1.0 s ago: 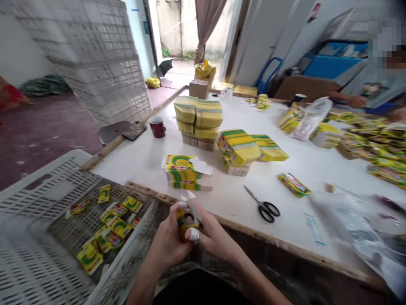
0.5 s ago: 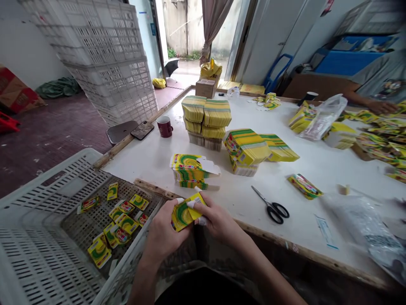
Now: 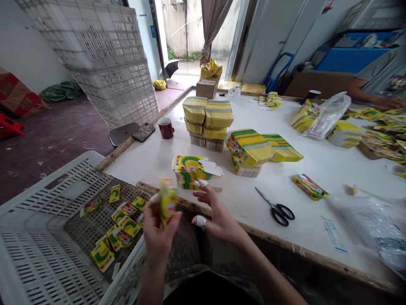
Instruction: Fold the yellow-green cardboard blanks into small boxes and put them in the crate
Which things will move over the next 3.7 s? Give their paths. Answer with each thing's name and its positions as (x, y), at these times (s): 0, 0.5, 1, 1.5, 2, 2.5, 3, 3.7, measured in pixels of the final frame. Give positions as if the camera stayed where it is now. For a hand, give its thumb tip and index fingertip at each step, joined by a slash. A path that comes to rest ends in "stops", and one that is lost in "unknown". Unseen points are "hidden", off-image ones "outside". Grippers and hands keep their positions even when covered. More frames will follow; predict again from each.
yellow-green cardboard box: (193, 164) (190, 163) (152, 220) (161, 216) (169, 210) (184, 212) (196, 216) (188, 215)
left hand: (176, 210)/(161, 195) (160, 201)/(168, 196) (138, 216)/(157, 198) (150, 214)/(164, 197) (152, 213)/(166, 199) (193, 228)/(176, 195) (200, 226)/(192, 204) (190, 225)/(185, 204)
right hand: (193, 216)/(198, 183) (204, 173)/(200, 160) (177, 241)/(173, 218) (177, 242)/(177, 206) (179, 223)/(179, 212) (195, 219)/(185, 225) (194, 206)/(187, 205) (196, 223)/(185, 212)

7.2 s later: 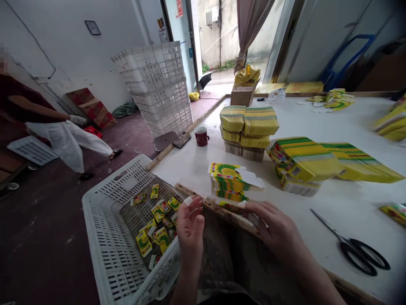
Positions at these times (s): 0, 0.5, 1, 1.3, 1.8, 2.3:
yellow-green cardboard box: (225, 202) (233, 228) (242, 233) (229, 230) (229, 227) (189, 203)
left hand: (200, 215)/(194, 198) (249, 247)/(229, 212) (249, 251)/(238, 219) (242, 240)/(230, 213) (238, 241)/(228, 215) (192, 208)/(187, 195)
right hand: (254, 213)/(239, 207) (247, 218)/(258, 191) (242, 216)/(231, 205) (236, 234)/(219, 217) (243, 235)/(232, 227) (238, 202)/(240, 183)

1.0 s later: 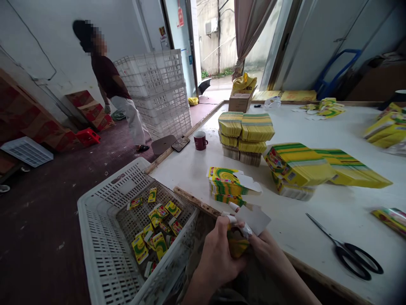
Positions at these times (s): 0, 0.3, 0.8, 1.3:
yellow-green cardboard box: (240, 237) (227, 234) (227, 231) (187, 206)
left hand: (247, 256)/(237, 223) (240, 244)/(228, 217) (236, 246)/(226, 219) (191, 212)/(186, 199)
right hand: (241, 220)/(229, 209) (234, 238)/(217, 221) (241, 239)/(231, 232) (236, 206)/(238, 187)

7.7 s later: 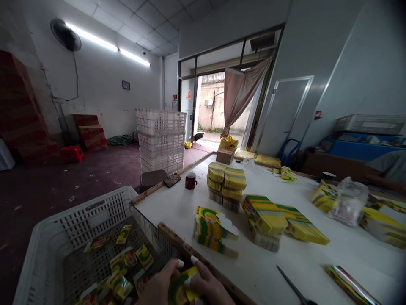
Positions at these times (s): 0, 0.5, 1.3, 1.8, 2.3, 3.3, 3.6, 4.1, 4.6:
yellow-green cardboard box: (184, 286) (186, 275) hidden hidden hidden hidden hidden hidden hidden
yellow-green cardboard box: (212, 218) (212, 218) (209, 214) (184, 242) (180, 263) (193, 282) (199, 290) (190, 288) (189, 286)
left hand: (183, 300)/(185, 268) (189, 293)/(183, 255) (173, 264)/(162, 240) (175, 260)/(179, 244) unknown
right hand: (193, 299)/(184, 282) (194, 290)/(191, 267) (220, 224)/(219, 214) (199, 260)/(201, 238) (181, 283)/(184, 267) (199, 282)/(200, 257) (199, 272)/(196, 252) (191, 296)/(186, 263) (196, 304)/(189, 288)

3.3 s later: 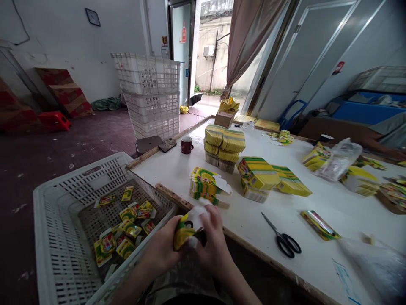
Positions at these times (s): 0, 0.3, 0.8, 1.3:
right hand: (194, 229)/(194, 212) (193, 223)/(191, 207) (186, 239)/(181, 216) (191, 243)/(184, 233)

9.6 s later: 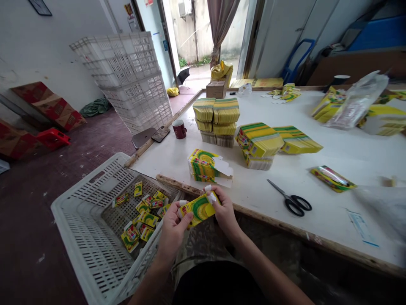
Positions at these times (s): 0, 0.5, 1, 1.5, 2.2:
yellow-green cardboard box: (199, 209) (196, 203) (159, 192) hidden hidden
left hand: (191, 210)/(188, 203) (188, 208)/(184, 202) (154, 199)/(146, 196) (179, 203)/(175, 198) (186, 187)/(188, 179)
right hand: (207, 193)/(205, 190) (206, 194)/(201, 183) (208, 176)/(207, 164) (216, 165)/(213, 156) (210, 174)/(210, 158)

